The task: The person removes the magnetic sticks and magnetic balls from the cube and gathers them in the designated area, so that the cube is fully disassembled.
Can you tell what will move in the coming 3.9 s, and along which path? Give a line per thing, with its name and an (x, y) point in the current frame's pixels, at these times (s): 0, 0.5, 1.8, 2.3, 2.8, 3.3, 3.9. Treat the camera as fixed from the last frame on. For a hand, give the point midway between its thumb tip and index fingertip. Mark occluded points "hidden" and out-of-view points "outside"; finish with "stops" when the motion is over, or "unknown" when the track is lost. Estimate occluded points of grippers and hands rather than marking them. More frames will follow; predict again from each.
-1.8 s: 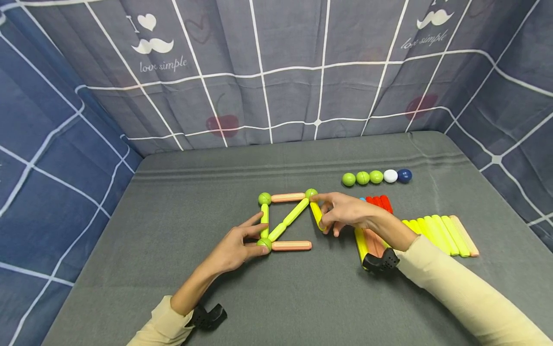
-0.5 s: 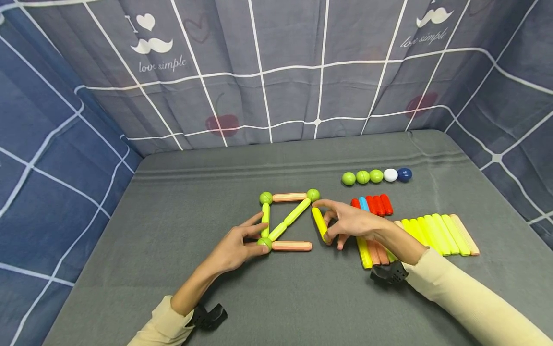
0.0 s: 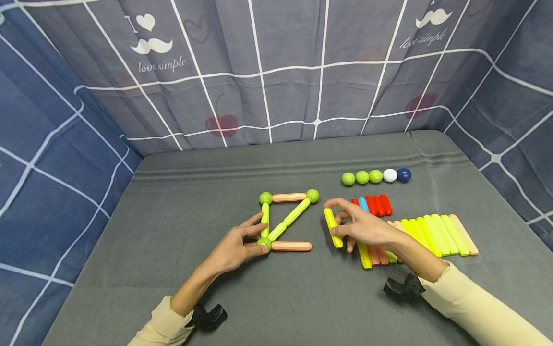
long yellow magnetic stick: (333, 228) (364, 223) (473, 231) (472, 234) stops
right hand: (326, 222) (359, 216) (478, 222) (476, 225) (453, 215) (343, 239) (301, 251)

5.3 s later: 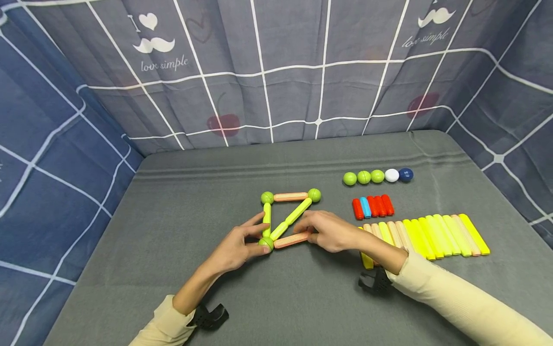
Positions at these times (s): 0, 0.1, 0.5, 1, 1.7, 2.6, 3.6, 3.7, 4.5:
long peach magnetic stick: (293, 239) (294, 238) (297, 240) (326, 230) (464, 213) hidden hidden (482, 228) (482, 228)
green magnetic ball: (266, 244) (267, 244) (266, 244) (267, 244) (267, 245) (267, 245) (275, 255) (276, 255) (303, 248)
short lime magnetic stick: (279, 231) (279, 231) (279, 231) (279, 231) (279, 231) (279, 231) (287, 239) (286, 239) (293, 232)
long lime magnetic stick: (267, 219) (267, 219) (267, 219) (267, 219) (267, 219) (267, 219) (271, 227) (271, 227) (278, 239)
long lime magnetic stick: (298, 211) (298, 211) (298, 211) (298, 211) (298, 211) (298, 211) (302, 215) (302, 214) (281, 208)
green magnetic ball: (267, 198) (267, 198) (267, 198) (267, 198) (267, 198) (267, 198) (270, 203) (269, 205) (254, 232)
long peach magnetic stick: (290, 196) (290, 196) (290, 196) (290, 196) (290, 196) (290, 196) (292, 200) (291, 201) (263, 208)
green magnetic ball: (314, 195) (314, 195) (314, 195) (314, 195) (314, 195) (314, 195) (315, 196) (314, 196) (272, 189)
left hand: (268, 238) (268, 239) (268, 239) (268, 239) (268, 239) (268, 238) (278, 225) (274, 222) (263, 234)
right hand: (300, 240) (299, 240) (298, 243) (320, 229) (459, 203) unknown

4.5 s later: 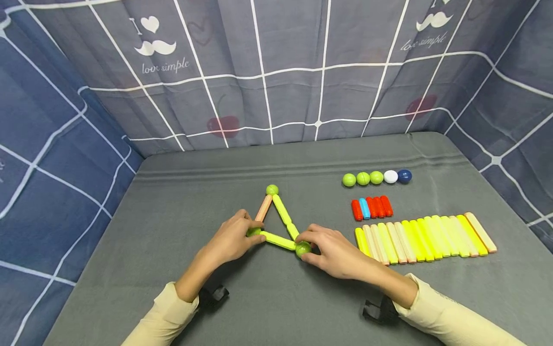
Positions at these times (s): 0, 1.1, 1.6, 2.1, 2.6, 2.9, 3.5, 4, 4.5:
green magnetic ball: (303, 249) (311, 249) (326, 232) (411, 171) (419, 173) stops
right hand: (297, 255) (304, 253) (320, 233) (406, 169) (420, 170) (419, 172) (386, 178) (300, 228) (290, 235)

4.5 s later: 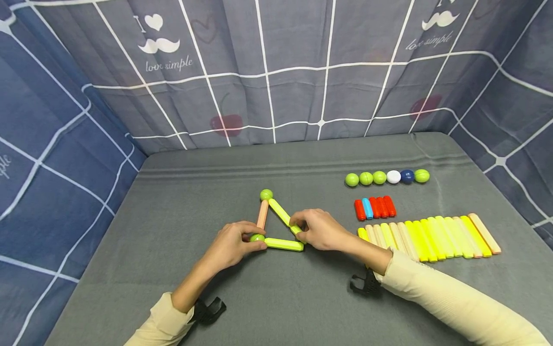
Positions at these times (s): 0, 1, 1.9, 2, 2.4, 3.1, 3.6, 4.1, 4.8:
short lime magnetic stick: (297, 232) (355, 205) (398, 205) stops
long lime magnetic stick: (283, 244) (284, 245) (284, 244) (285, 244) (285, 244) (286, 245) (285, 248) (303, 243) (362, 229)
right hand: (292, 234) (351, 202) (396, 197) (396, 196) (378, 201) (294, 251) (292, 253) (305, 246) (365, 241)

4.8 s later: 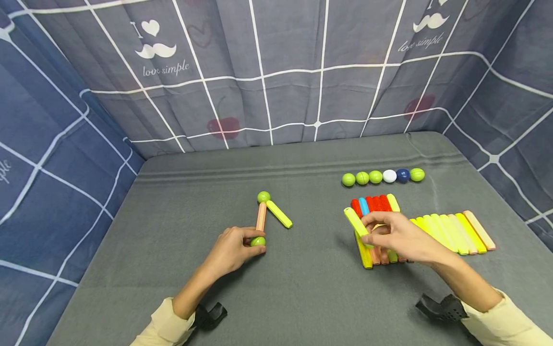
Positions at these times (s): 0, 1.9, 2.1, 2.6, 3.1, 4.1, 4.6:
long lime magnetic stick: (358, 227) (484, 226) stops
long lime magnetic stick: (279, 213) (279, 213) (279, 213) (279, 213) (277, 211) (287, 214) (329, 229)
right hand: (361, 239) (483, 215) (426, 208) (301, 215) (272, 212) (280, 208) (323, 224)

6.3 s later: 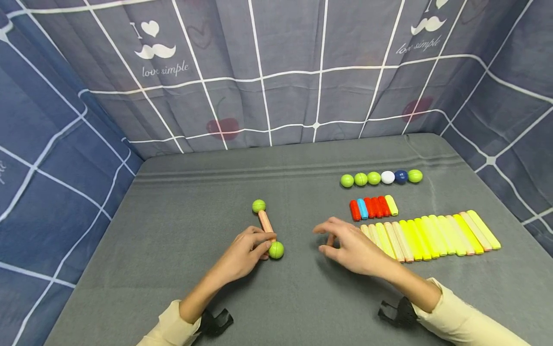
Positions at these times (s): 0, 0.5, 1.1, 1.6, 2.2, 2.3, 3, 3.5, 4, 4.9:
green magnetic ball: (276, 250) (283, 244) (299, 247) (306, 247) (316, 203) (322, 194) (333, 181) stops
long peach magnetic stick: (267, 226) (268, 225) (274, 238) (279, 245) (280, 246) (279, 246) (279, 244) (279, 241) (277, 243) (322, 238)
green magnetic ball: (258, 206) (253, 208) (251, 227) (253, 242) stops
left hand: (272, 242) (275, 239) (261, 238) (261, 244) stops
right hand: (316, 244) (279, 250) (293, 253) (297, 252) (311, 204) (318, 193) (333, 179) (299, 213) (276, 249) (315, 239)

